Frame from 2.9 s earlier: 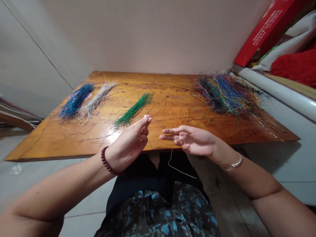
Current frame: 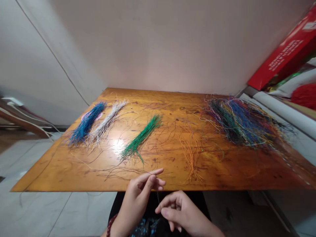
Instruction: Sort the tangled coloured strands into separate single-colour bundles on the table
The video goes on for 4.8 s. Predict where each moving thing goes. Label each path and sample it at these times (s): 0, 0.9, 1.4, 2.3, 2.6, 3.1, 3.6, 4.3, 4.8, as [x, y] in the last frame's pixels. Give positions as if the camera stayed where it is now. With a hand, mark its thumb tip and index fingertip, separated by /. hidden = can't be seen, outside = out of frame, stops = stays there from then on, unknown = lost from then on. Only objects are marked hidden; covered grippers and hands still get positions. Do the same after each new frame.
green strand bundle: [141, 137] [141, 137] [141, 137] [145, 133] [149, 137] stops
left hand: [157, 176]/[163, 171] [107, 153]/[106, 157] [119, 132]/[117, 134] [141, 136]/[135, 141] [150, 139]/[143, 144] [125, 116]/[121, 120] [129, 126]/[125, 129] [132, 130]/[127, 134] [126, 132]/[122, 139]
right hand: [159, 213]/[153, 216] [159, 220]/[156, 223] [165, 224]/[161, 230] [167, 222]/[163, 230] [167, 224]/[163, 232] [168, 224]/[164, 231] [167, 223]/[162, 231] [166, 221]/[162, 229] [167, 218]/[163, 229]

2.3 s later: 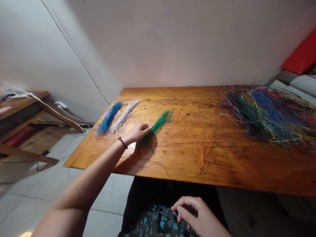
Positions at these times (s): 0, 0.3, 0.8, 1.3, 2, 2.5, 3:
green strand bundle: [156, 127] [160, 131] stops
left hand: [152, 129]/[147, 134] [160, 132]/[154, 137] [137, 110]/[134, 114] [142, 120]/[139, 123] [144, 124]/[141, 127] [139, 126]/[136, 131] [141, 129]/[138, 134]

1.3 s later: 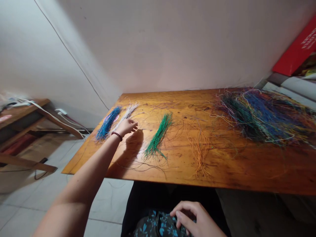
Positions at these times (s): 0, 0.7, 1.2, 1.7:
left hand: [140, 125]/[137, 128] [143, 128]/[139, 131] [138, 130]/[134, 136] [139, 133]/[137, 138]

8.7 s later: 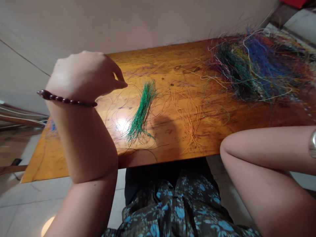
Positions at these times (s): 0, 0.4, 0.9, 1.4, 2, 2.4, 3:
left hand: [130, 84]/[123, 83] [128, 85]/[126, 86] [133, 89]/[128, 88] [117, 50]/[107, 59] [119, 53]/[110, 61] [121, 51]/[118, 57] [158, 106]/[161, 103]

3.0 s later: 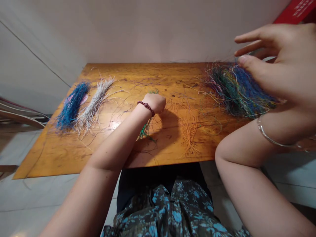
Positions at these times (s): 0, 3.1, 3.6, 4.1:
right hand: [241, 59]/[228, 42] [230, 67]/[229, 63] [233, 44]/[233, 40] [242, 37]/[240, 32]

